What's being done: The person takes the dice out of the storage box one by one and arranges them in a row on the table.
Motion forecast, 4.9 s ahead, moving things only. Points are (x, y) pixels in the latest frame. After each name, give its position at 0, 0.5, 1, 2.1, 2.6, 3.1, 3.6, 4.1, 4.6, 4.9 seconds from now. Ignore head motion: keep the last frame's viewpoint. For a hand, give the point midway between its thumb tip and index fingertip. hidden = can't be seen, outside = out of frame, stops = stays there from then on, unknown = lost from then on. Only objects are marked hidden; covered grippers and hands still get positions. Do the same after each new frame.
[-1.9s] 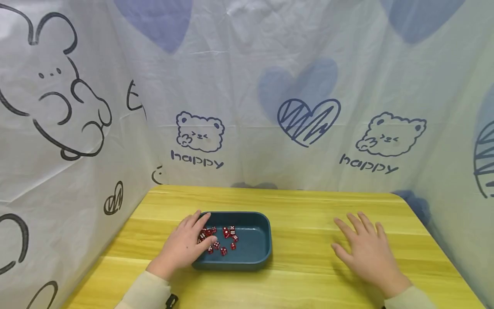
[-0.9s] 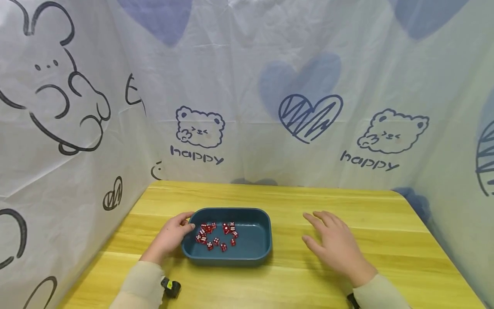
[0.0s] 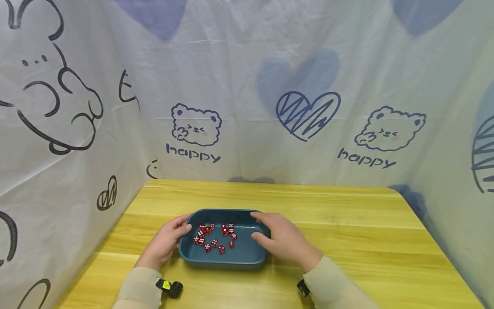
small red die with white pips: (233, 237) (233, 237) (233, 237) (235, 237) (234, 238) (239, 243) (237, 241) (237, 230) (251, 226) (257, 223)
right hand: (249, 220) (239, 224) (233, 230) (233, 234) (234, 237) (238, 239) (235, 238) (236, 225) (247, 222) (253, 220)

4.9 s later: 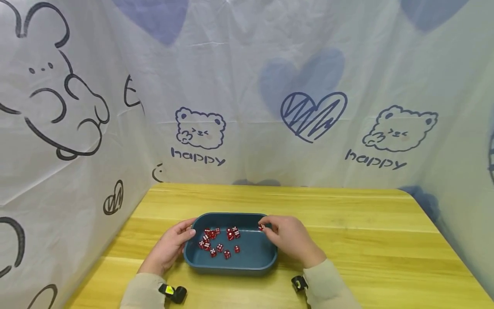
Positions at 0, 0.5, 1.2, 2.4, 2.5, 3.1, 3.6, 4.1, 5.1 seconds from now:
small red die with white pips: (262, 227) (278, 222) (290, 230) (290, 237) stops
right hand: (258, 224) (275, 219) (287, 229) (286, 234) (284, 232) (284, 235) (283, 234) (281, 227) (273, 220)

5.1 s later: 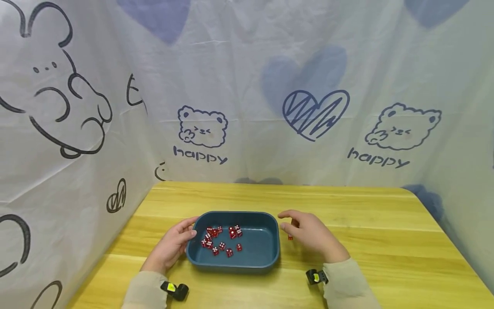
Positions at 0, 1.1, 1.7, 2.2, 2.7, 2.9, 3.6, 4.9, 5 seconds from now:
small red die with white pips: (239, 247) (239, 247) (239, 247) (239, 247) (239, 247) (239, 247) (239, 246) (239, 236) (239, 234)
right hand: (275, 218) (253, 225) (240, 231) (237, 236) (237, 241) (236, 243) (237, 243) (236, 231) (238, 229)

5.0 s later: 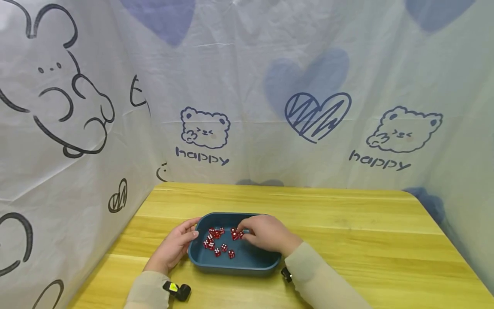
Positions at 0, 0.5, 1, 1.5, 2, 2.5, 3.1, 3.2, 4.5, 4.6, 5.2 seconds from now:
small red die with white pips: (240, 235) (248, 230) (257, 227) (273, 223) (289, 228) (297, 230) (297, 237) stops
right hand: (239, 230) (245, 226) (254, 224) (269, 220) (284, 224) (292, 227) (292, 234) (292, 234) (288, 228) (287, 227) (280, 226)

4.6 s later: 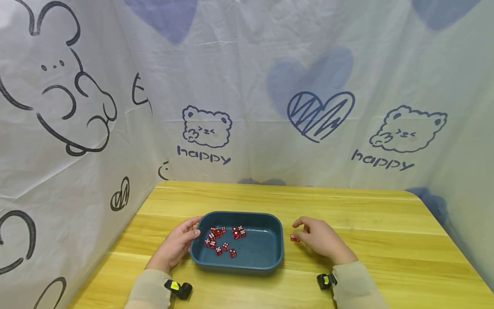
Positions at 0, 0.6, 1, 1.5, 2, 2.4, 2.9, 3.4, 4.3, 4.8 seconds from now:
right hand: (289, 226) (281, 226) (277, 222) (267, 219) (255, 222) (248, 226) (244, 232) (241, 231) (243, 236) (245, 240)

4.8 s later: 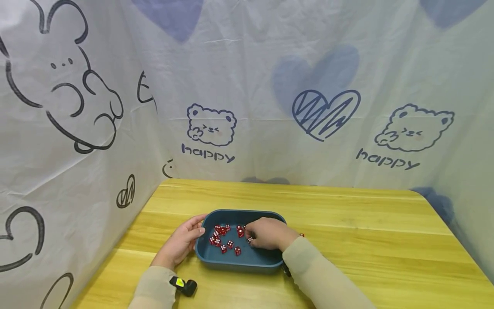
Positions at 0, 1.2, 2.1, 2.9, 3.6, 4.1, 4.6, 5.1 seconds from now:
small red die with white pips: (250, 239) (251, 224) (283, 214) (303, 223) (308, 234) stops
right hand: (249, 238) (247, 222) (277, 213) (296, 221) (302, 230) (302, 233) (301, 233) (298, 226)

